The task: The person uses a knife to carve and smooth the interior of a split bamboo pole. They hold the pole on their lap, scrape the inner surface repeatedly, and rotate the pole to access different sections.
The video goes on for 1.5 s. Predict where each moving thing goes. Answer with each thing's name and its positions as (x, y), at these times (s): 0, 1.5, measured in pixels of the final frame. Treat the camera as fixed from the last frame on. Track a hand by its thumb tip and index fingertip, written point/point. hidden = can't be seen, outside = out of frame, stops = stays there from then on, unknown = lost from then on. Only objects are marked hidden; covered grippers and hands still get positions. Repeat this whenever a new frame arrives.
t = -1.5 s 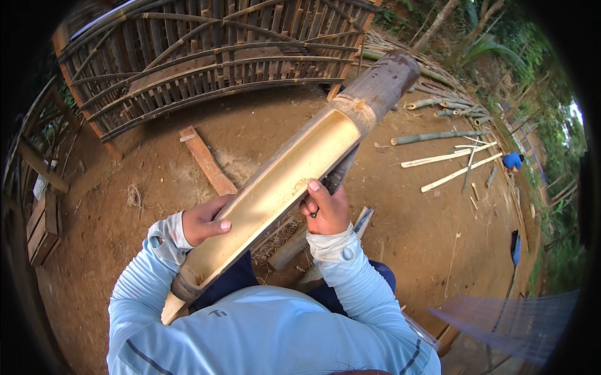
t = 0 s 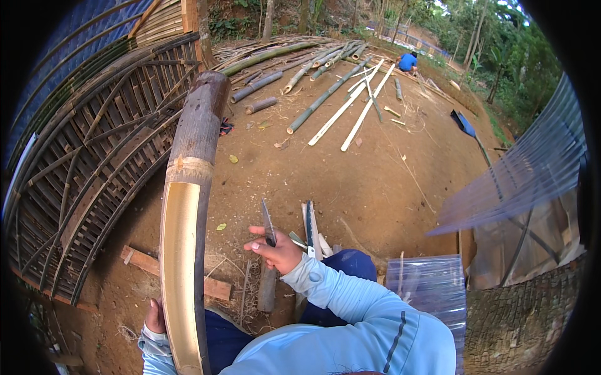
hollowed bamboo pole: (182, 267) (182, 252)
left hand: (148, 298)/(175, 290) (173, 306)/(176, 296)

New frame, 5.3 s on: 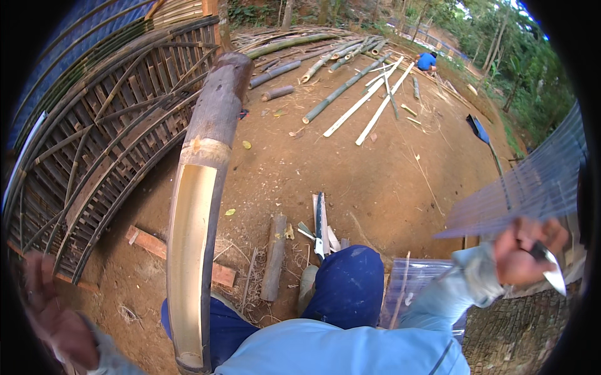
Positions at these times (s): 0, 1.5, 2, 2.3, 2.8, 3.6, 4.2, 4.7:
hollowed bamboo pole: (192, 251) (198, 251) (207, 261) (213, 256) (202, 245) (208, 242) (207, 242) (206, 236)
carving knife: (546, 260) (258, 237) (245, 227) (252, 220) (247, 209) (244, 191) (243, 177) (237, 159)
left hand: (64, 319)/(39, 260) (221, 347)/(162, 302) outside/(173, 345) (220, 371)/(177, 341) (216, 358)/(171, 328) (221, 357)/(175, 335) (221, 356)/(175, 333) (223, 353)/(174, 332)
right hand: (553, 266)/(559, 221) (259, 234)/(251, 237) (244, 225)/(239, 225) (244, 220)/(241, 211) (249, 203)/(243, 204) (244, 188)/(261, 194) (242, 183)/(259, 187) (235, 172)/(252, 175)

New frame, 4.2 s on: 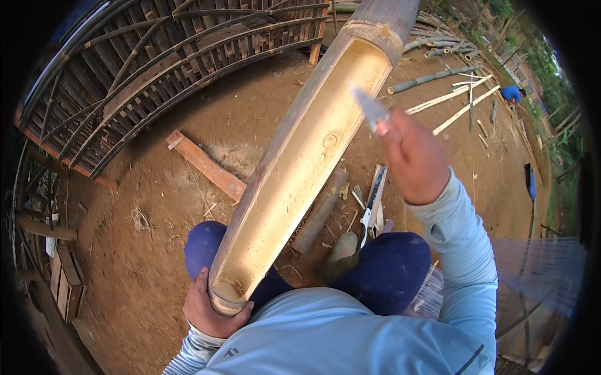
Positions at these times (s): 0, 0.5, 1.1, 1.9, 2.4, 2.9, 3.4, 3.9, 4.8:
carving knife: (378, 120) (381, 98) (357, 134) (332, 175) (329, 188) (303, 230) (311, 223) (287, 256) (312, 212)
thin bamboo sliver: hidden hidden hidden (342, 146) (345, 142) (329, 169) (325, 187) (327, 194) (317, 197)
left hand: (246, 305)/(202, 268) (248, 302)/(202, 266) (247, 302)/(203, 266) (248, 300)/(206, 260) (250, 296)/(209, 257) (251, 295)/(209, 253) (249, 297)/(207, 255) (248, 295)/(204, 252) (246, 298)/(200, 254)
right hand: (378, 127)/(389, 139) (378, 111)/(387, 122) (365, 134)/(368, 137) (343, 177)/(348, 181) (331, 203)/(338, 205) (306, 237)/(319, 240) (314, 228)/(326, 236) (293, 257)/(304, 255) (306, 227)/(315, 233)

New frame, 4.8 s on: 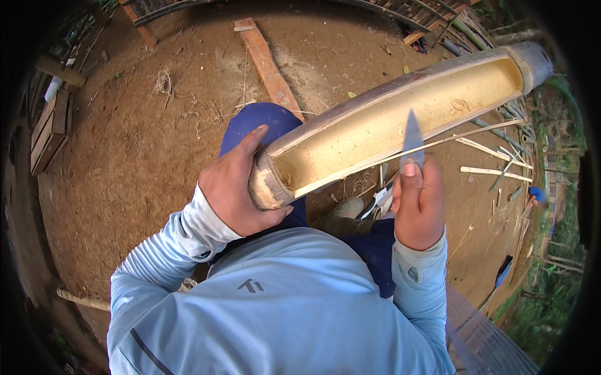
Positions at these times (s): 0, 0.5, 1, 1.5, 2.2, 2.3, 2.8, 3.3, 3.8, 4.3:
hollowed bamboo pole: (390, 118) (396, 120) (396, 123) (396, 120) (388, 106) (390, 104) (390, 104) (381, 100) (387, 98) (386, 104)
carving knife: (412, 157) (353, 187) (346, 187) (359, 189) (382, 186) (383, 186) (393, 190) (478, 151) (499, 112) (496, 115)
thin bamboo sliver: (418, 148) (411, 161) (334, 195) (253, 189) (192, 175) (184, 164) (215, 89) hidden hidden hidden
left hand: (280, 206)/(263, 128) (283, 208)/(266, 123) (281, 205)/(262, 122) (279, 206)/(263, 121) (238, 171)/(244, 107) (229, 148)/(241, 96) (201, 110)/(195, 67) (257, 215)/(236, 146) (258, 214)/(232, 151) (254, 214)/(229, 153)
right hand: (403, 167)/(399, 178) (350, 202)/(353, 194) (343, 200)/(344, 204) (334, 201)/(345, 195) (362, 190)/(366, 188) (363, 190)/(366, 188) (388, 193)/(379, 194) (482, 151)/(466, 151) (501, 118)/(492, 124) (500, 120)/(496, 128)

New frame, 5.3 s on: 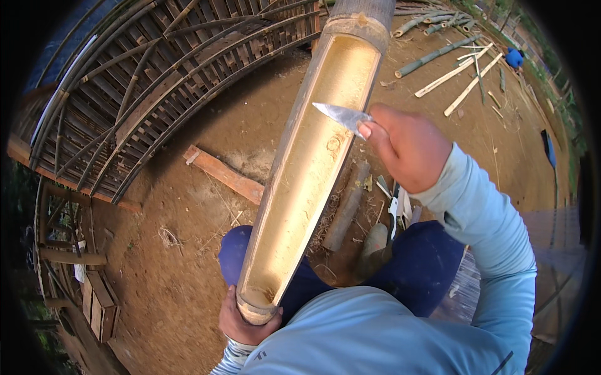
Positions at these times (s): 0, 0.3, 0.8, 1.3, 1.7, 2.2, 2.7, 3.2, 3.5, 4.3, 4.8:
hollowed bamboo pole: (302, 172) (303, 171) (302, 170) (300, 170) (301, 173) (307, 175) (300, 175) (296, 181) (300, 184) (308, 190) (309, 188)
carving knife: (358, 122) (359, 112) (372, 106) (365, 112) (370, 138) (361, 138) (361, 132) (355, 140) (349, 161) (341, 194) (329, 225)
right hand: (368, 116)/(378, 121) (367, 121)/(377, 123) (372, 126)/(384, 130) (364, 138)/(374, 142) (372, 142)/(385, 146) (366, 142)/(375, 142) (361, 155)/(371, 159) (354, 163)/(368, 164) (349, 182)/(364, 184) (338, 225)/(350, 220) (344, 217)/(350, 212)

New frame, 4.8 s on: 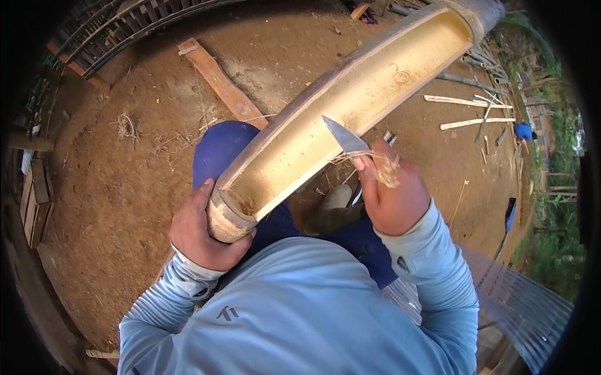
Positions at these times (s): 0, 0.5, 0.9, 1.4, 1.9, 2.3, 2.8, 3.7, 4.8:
hollowed bamboo pole: (333, 108) (334, 113) (329, 111) (330, 110) (331, 115) (326, 117) (329, 118) (331, 120) (325, 123)
carving knife: (355, 148) (369, 138) (380, 119) (343, 152) (320, 180) (360, 133) (329, 162) (338, 159) (302, 191)
right hand: (378, 146)/(381, 145) (379, 139)/(387, 147) (381, 132)/(384, 136) (352, 154)/(362, 158) (334, 177)/(346, 183) (342, 162)/(356, 164) (332, 167)/(342, 168) (309, 196)/(319, 193) (301, 206)/(310, 202)

